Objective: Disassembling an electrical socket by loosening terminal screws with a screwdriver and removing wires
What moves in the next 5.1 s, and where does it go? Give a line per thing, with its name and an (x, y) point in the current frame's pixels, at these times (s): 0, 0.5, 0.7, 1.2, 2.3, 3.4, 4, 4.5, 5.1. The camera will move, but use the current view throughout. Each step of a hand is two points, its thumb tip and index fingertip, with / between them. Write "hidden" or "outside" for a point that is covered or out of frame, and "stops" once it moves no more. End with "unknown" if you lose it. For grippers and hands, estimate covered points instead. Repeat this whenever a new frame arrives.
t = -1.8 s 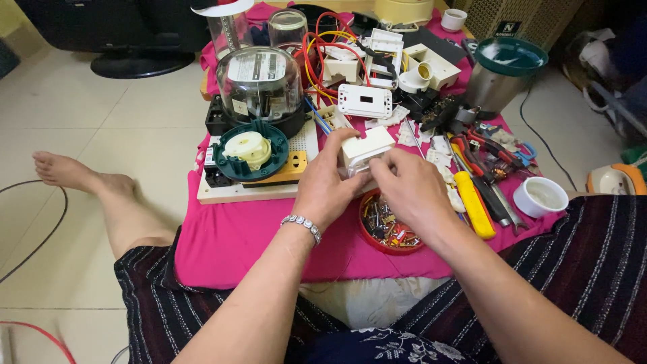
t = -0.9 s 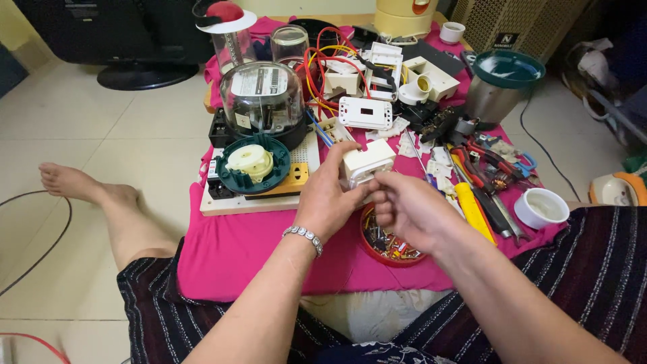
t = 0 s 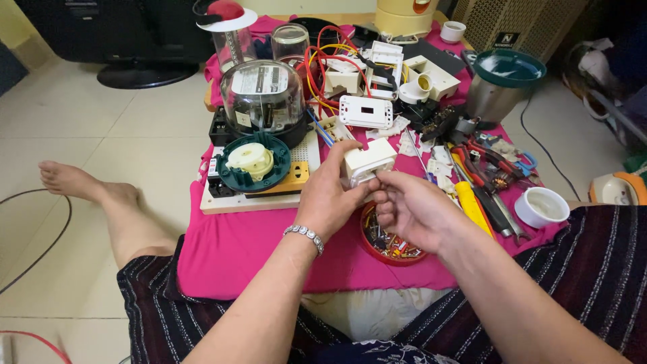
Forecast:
right hand: (378, 173)/(373, 184) (378, 173)/(371, 185) (372, 176)/(373, 196) (376, 171)/(370, 184) (379, 172)/(373, 187) (377, 178)/(375, 198) (378, 181)/(380, 194) (372, 184)/(376, 196) (379, 178)/(374, 197)

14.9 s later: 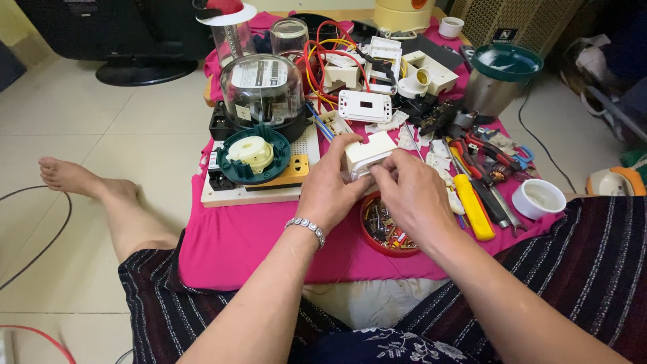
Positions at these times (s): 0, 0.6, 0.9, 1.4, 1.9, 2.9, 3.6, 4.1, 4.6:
white electrical socket box: (369, 156) (370, 156) (370, 156) (370, 156) (370, 156) (369, 156) (371, 155) (422, 144) (416, 149)
left hand: (373, 181)/(360, 141) (375, 179)/(363, 142) (375, 181)/(361, 143) (372, 181)/(362, 142) (373, 180)/(362, 142) (370, 181)/(359, 141) (373, 176)/(359, 123) (404, 163)/(422, 110) (407, 154)/(362, 103)
right hand: (376, 172)/(384, 180) (376, 175)/(387, 182) (379, 170)/(385, 180) (380, 171)/(386, 177) (377, 174)/(380, 182) (381, 165)/(381, 183) (414, 158)/(416, 160) (406, 149)/(427, 122) (463, 130)/(434, 150)

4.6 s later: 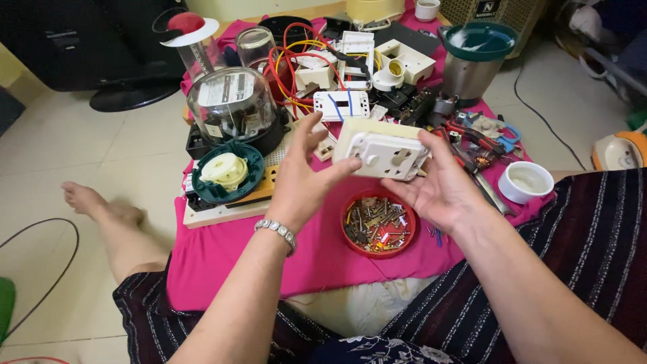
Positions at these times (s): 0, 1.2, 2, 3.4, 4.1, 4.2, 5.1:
white electrical socket box: (381, 151) (357, 169) (351, 151) (340, 156) stops
small metal screw: hidden (362, 145) (359, 123) (343, 122) (340, 126) (337, 129) (340, 134)
left hand: (365, 159)/(320, 111) (375, 177)/(345, 131) (370, 143)/(335, 121) (353, 137)/(327, 121) (349, 140)/(327, 123) (349, 143)/(328, 121) (354, 156)/(325, 119)
right hand: (425, 127)/(405, 148) (371, 168)/(374, 135) (360, 166)/(364, 128) (352, 164)/(358, 128) (348, 167)/(355, 128) (348, 170)/(355, 131) (350, 181)/(358, 138)

